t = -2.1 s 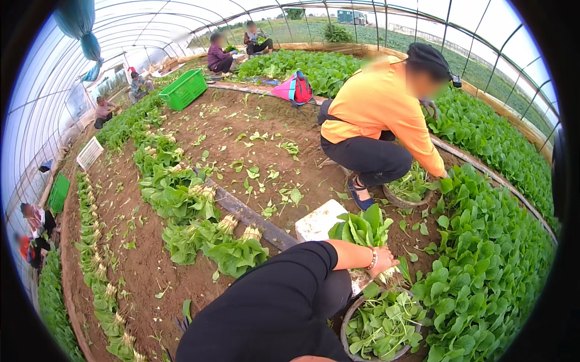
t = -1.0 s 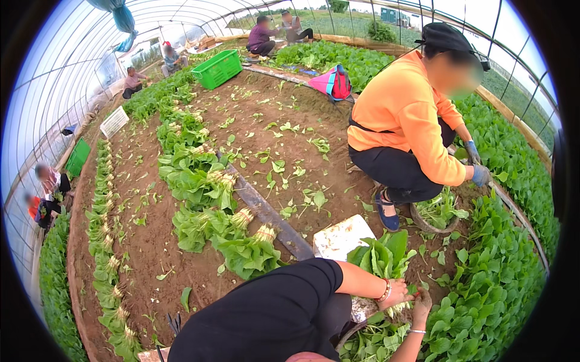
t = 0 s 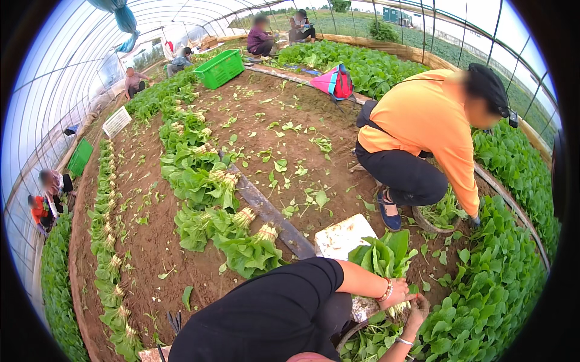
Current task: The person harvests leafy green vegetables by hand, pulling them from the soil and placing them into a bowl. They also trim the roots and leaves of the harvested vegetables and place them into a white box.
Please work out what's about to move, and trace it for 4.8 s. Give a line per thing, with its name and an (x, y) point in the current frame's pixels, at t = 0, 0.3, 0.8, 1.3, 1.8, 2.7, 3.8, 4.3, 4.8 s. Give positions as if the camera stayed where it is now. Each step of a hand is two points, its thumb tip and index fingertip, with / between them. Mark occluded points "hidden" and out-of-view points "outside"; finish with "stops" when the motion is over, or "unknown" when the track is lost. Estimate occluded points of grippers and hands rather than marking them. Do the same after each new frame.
left hand: (383, 307)/(415, 292) (382, 307)/(415, 292) (381, 307)/(412, 293) (380, 306)/(409, 294) (383, 306)/(401, 298) (384, 307)/(402, 298) (381, 303)/(417, 295) (380, 300)/(405, 295) (379, 305)/(405, 300)
right hand: (413, 301)/(418, 295) (412, 300)/(418, 294) (411, 300)/(419, 293) (413, 300)/(421, 292) (411, 299)/(420, 291) (411, 300)/(420, 291) (402, 319)/(404, 313) (402, 288)/(411, 285) (400, 295)/(404, 293)

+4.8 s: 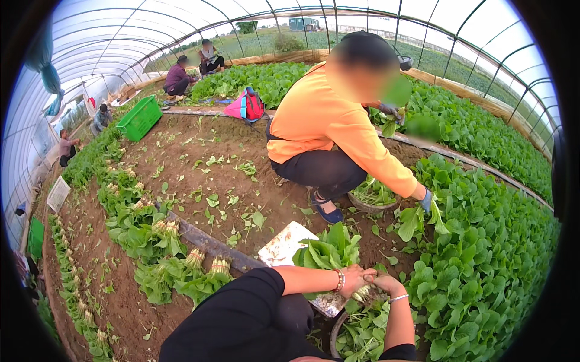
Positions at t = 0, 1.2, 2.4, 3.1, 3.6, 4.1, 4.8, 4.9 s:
left hand: (349, 294)/(373, 281) (347, 294)/(378, 272) (349, 293)/(381, 271) (350, 294)/(381, 272) (353, 293)/(367, 283) (354, 300)/(362, 285) (361, 291)/(389, 274) (357, 284)/(386, 265)
right hand: (365, 278)/(371, 275) (374, 300)/(356, 297) (346, 302)/(345, 295) (345, 302)/(353, 293) (393, 256)/(382, 260) (387, 261)/(377, 265) (413, 285)/(425, 268) (419, 298)/(433, 279)

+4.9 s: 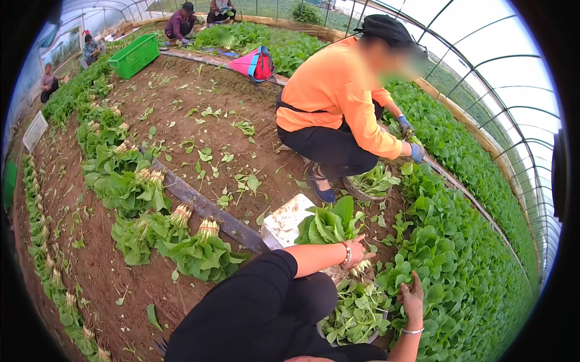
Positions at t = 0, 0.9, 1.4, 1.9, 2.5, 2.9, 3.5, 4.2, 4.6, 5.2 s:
bunch of leafy greens: (333, 230) (192, 214) (135, 283) (146, 286) (159, 289) stops
left hand: (345, 262)/(373, 250) (173, 185)/(165, 173) (153, 270)/(134, 247) (178, 205)/(166, 178) (114, 130)/(102, 108) (168, 131)/(158, 115) (385, 285)/(377, 282) (397, 309)/(382, 308) (394, 312)/(380, 309) (395, 310)/(384, 305)
right hand: (402, 284)/(413, 270) (382, 285)/(389, 272) (390, 299)/(395, 290) (382, 294)/(385, 287) (380, 295)/(382, 289) (384, 296)/(383, 291) (364, 289)/(364, 284) (371, 292)/(374, 292) (370, 294)/(374, 295) (359, 305)/(361, 296)

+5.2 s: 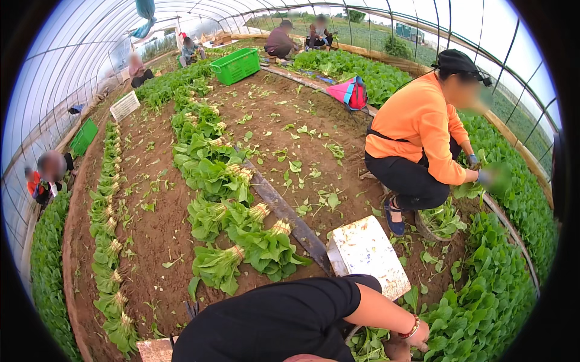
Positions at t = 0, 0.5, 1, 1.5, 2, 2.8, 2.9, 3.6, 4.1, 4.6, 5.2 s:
left hand: (421, 349)/(414, 342) (420, 340)/(422, 333) (415, 341)/(418, 336) (418, 336)/(424, 333) (429, 319)/(439, 309) (415, 248)/(423, 226) (417, 248)/(424, 227) (403, 259)/(413, 239) (387, 228)/(389, 208) (383, 242)/(384, 219) (345, 296)/(354, 280)
right hand: (391, 339)/(397, 332) (392, 338)/(393, 327) (393, 338)/(393, 329) (394, 337)/(393, 328) (392, 337)/(393, 336) (404, 301)/(403, 296) (410, 295)/(407, 289) (396, 309)/(385, 303) (380, 294)/(368, 290) (394, 295)/(380, 291) (385, 323)/(370, 321)

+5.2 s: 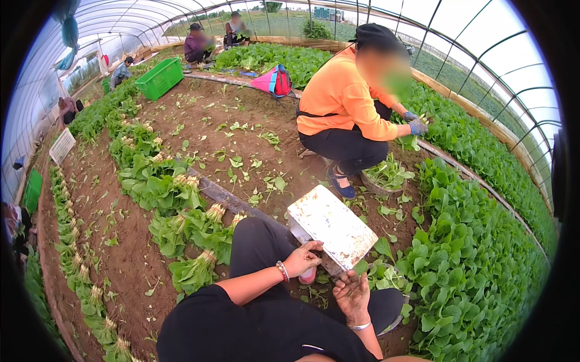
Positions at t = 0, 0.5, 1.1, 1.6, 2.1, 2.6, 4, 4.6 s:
left hand: (320, 261)/(322, 244) (329, 279)/(335, 262) (322, 287)/(329, 270) (324, 294)/(336, 278) (326, 293)/(336, 281) (298, 286)/(306, 273) (349, 290)/(356, 278) (334, 304)/(336, 301)
right hand: (367, 272)/(352, 274) (366, 268)/(352, 269) (365, 278)/(348, 282) (381, 305)/(365, 306) (393, 309)/(376, 311) (366, 253)/(345, 258) (384, 276)/(371, 269) (356, 278)/(348, 273)

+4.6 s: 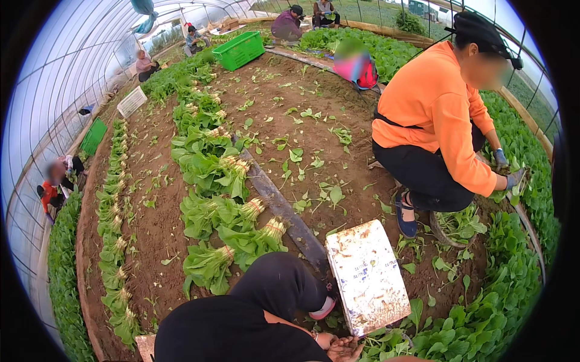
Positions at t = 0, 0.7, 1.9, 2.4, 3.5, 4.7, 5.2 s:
left hand: (333, 349)/(338, 345) (332, 351)/(340, 344) (340, 338)/(346, 328) (337, 335)/(346, 326) (308, 337)/(319, 332) (348, 334)/(355, 327) (342, 344)/(349, 335)
right hand: (366, 342)/(361, 332) (370, 342)/(363, 334) (379, 349)/(369, 345) outside outside/(333, 360) (393, 329)/(381, 323) (391, 338)/(384, 333)

